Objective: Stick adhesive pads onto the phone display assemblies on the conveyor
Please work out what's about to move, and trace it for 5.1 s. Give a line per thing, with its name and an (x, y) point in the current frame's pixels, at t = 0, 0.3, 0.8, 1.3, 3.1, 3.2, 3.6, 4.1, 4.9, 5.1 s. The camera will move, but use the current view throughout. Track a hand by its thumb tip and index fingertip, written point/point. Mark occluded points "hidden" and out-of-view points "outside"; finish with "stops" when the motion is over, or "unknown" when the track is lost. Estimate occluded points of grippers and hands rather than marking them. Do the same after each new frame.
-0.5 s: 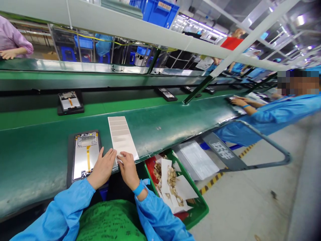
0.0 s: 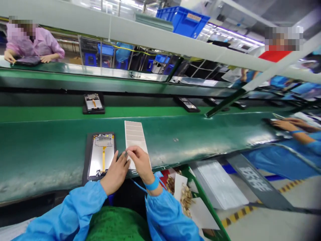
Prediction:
flat silver battery: hidden hidden hidden hidden hidden (36, 158) (112, 178) (120, 186) (119, 174) (125, 179)
small translucent adhesive pad: (126, 153) (102, 145) (97, 146) (99, 144) hidden hidden hidden hidden hidden hidden
tan tape backing strip: hidden hidden hidden hidden hidden (52, 149) (122, 170) (129, 178) (120, 181) (127, 179)
left hand: (125, 169)/(131, 162) (96, 169)/(106, 161) (92, 157)/(101, 149) (96, 153)/(102, 148) unknown
right hand: (128, 152)/(127, 152) (103, 145)/(103, 147) (102, 144)/(102, 145) (104, 143)/(102, 141) (107, 186)/(101, 183) (108, 185)/(102, 180) (132, 186)/(126, 184) (135, 186)/(131, 190) (123, 198)/(116, 197) (129, 187)/(126, 190)

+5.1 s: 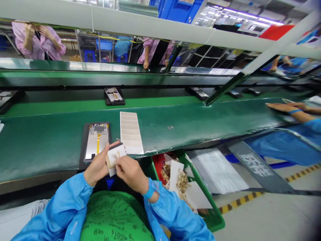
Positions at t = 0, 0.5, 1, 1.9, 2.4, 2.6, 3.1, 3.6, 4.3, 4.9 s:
flat silver battery: (116, 158) (125, 167) (96, 163) (98, 146) stops
left hand: (111, 144)/(119, 143) (119, 150)/(128, 149) (89, 163)/(91, 154) (90, 142)/(89, 137) (93, 141)/(91, 136) (93, 141)/(92, 136) (94, 141)/(92, 136) (94, 140)/(93, 135) (93, 141)/(93, 135) (92, 143)/(93, 138)
right hand: (119, 163)/(116, 166) (161, 175)/(159, 169) (102, 167)/(97, 153) (108, 133)/(105, 131) (112, 148)/(108, 144) (111, 149)/(107, 144) (110, 148)/(106, 143) (110, 148)/(106, 143) (107, 151)/(102, 144) (108, 151)/(104, 145)

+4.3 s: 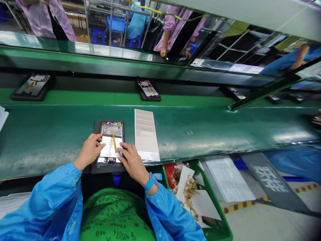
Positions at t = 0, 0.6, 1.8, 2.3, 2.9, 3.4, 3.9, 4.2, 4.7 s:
display assembly in black tray: (110, 146) (110, 146) (103, 88) (110, 88) stops
display assembly in black tray: (34, 86) (34, 86) (34, 86) (64, 102) (78, 109) (109, 145) stops
flat silver battery: (111, 147) (111, 147) (104, 88) (110, 89) stops
left hand: (106, 144)/(105, 136) (104, 145)/(105, 139) (100, 85)/(94, 84) unknown

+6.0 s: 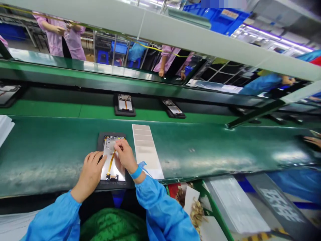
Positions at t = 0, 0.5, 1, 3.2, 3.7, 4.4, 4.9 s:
flat silver battery: hidden hidden hidden (14, 184) (124, 183) (134, 185) (134, 183)
tan tape backing strip: hidden hidden hidden (27, 165) (135, 175) (181, 167) (133, 187)
left hand: (100, 164)/(107, 157) (102, 159)/(110, 152) (106, 157)/(113, 150) outside/(4, 171) (125, 174)/(122, 166) (134, 175)/(134, 167) (132, 169)/(134, 168)
right hand: (116, 146)/(115, 148) (115, 145)/(113, 147) (115, 146)/(113, 147) (99, 196)/(92, 190) (146, 194)/(139, 188) (178, 176)/(176, 175) (138, 207)/(132, 205)

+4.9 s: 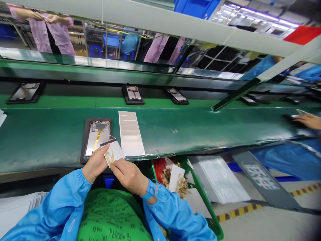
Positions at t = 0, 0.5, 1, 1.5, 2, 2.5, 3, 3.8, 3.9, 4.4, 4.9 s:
flat silver battery: (113, 153) (124, 167) (130, 160) (92, 160) (75, 148) (98, 142) stops
left hand: (112, 143)/(115, 143) (120, 155)/(128, 153) (132, 163)/(135, 155) (89, 160)/(87, 148) (70, 144)/(70, 138) (95, 138)/(93, 133) (96, 138)/(94, 132) (94, 140)/(94, 132) stops
right hand: (115, 169)/(111, 170) (145, 157)/(143, 158) (166, 171)/(165, 170) (100, 164)/(97, 153) (100, 134)/(100, 135) (112, 137)/(109, 133) (108, 149)/(104, 141) (107, 150)/(105, 143) stops

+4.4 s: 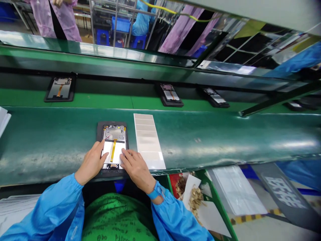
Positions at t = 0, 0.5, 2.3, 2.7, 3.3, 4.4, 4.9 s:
display assembly in black tray: (60, 88) (60, 88) hidden (88, 89) (111, 152) stops
flat silver battery: (114, 152) (114, 152) (132, 91) stops

